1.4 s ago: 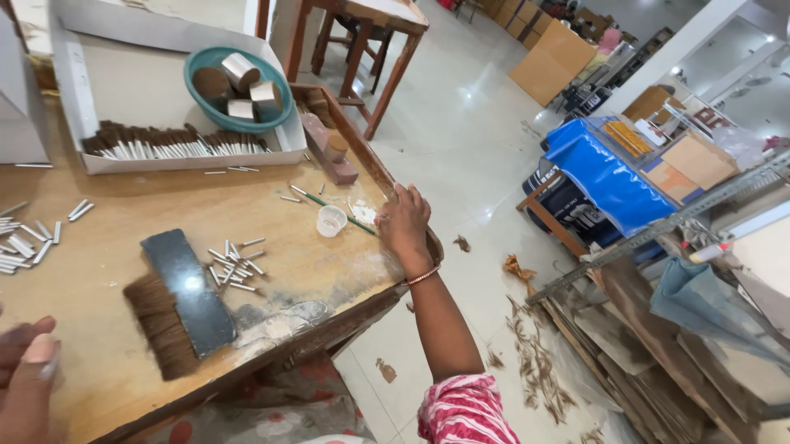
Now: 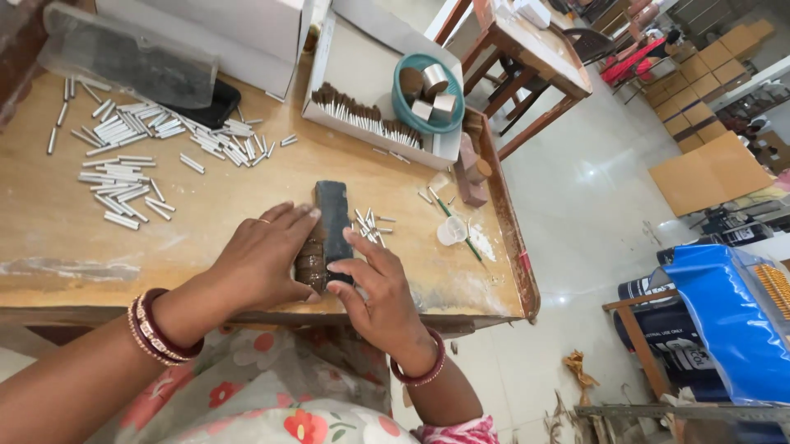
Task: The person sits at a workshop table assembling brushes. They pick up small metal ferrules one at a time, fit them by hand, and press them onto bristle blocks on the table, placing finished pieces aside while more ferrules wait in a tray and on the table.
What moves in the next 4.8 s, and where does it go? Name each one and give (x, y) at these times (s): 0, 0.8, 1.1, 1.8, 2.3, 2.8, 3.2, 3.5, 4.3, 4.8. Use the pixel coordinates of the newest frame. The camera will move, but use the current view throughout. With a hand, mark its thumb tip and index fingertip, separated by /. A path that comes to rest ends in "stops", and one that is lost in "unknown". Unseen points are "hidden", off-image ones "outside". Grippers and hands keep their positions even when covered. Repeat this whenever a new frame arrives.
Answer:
small tuft of brown bristles: hidden hidden hidden hidden (313, 284) (336, 302) (327, 288) (335, 303) (389, 289) (376, 287)
left hand: (313, 296)/(316, 205) (290, 246)/(285, 204) (277, 261)/(290, 218) (295, 292)/(293, 246) (300, 300)/(297, 288) (333, 306)/(323, 310) (307, 282)/(302, 295) (332, 302)/(325, 312) (190, 177)/(188, 172) (350, 270)/(355, 273)
right hand: (336, 285)/(335, 267) (313, 304)/(322, 268) (312, 295)/(322, 268) (311, 286)/(313, 281) (326, 283)/(330, 277) (344, 305)/(346, 298) (359, 301)/(361, 286) (335, 313)/(343, 301) (380, 284)/(380, 283) (380, 292)/(373, 291)

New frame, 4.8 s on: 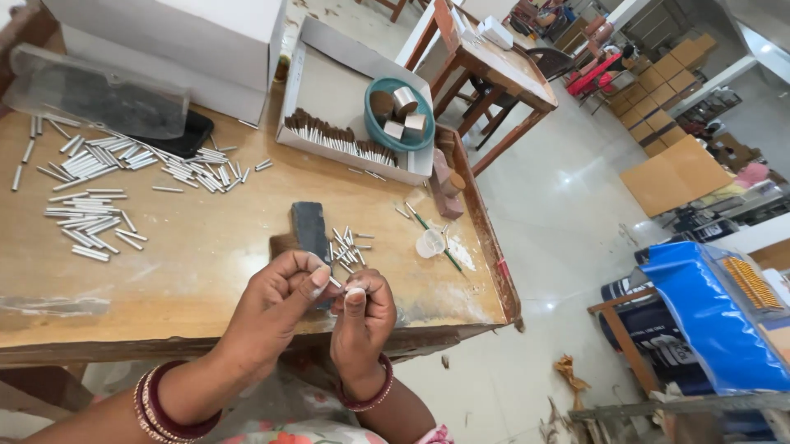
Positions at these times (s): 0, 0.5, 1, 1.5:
small tuft of brown bristles: (349, 290) (336, 296) (339, 302) (333, 308)
small silver metal ferrule: (333, 281) (323, 292) (326, 299) (326, 306)
left hand: (321, 275)/(327, 278) (304, 287)/(310, 286) (306, 296)/(313, 292) (315, 304)/(321, 307)
right hand: (353, 294)/(346, 294) (336, 297)/(342, 292) (330, 314)/(348, 297) (329, 311)/(339, 303)

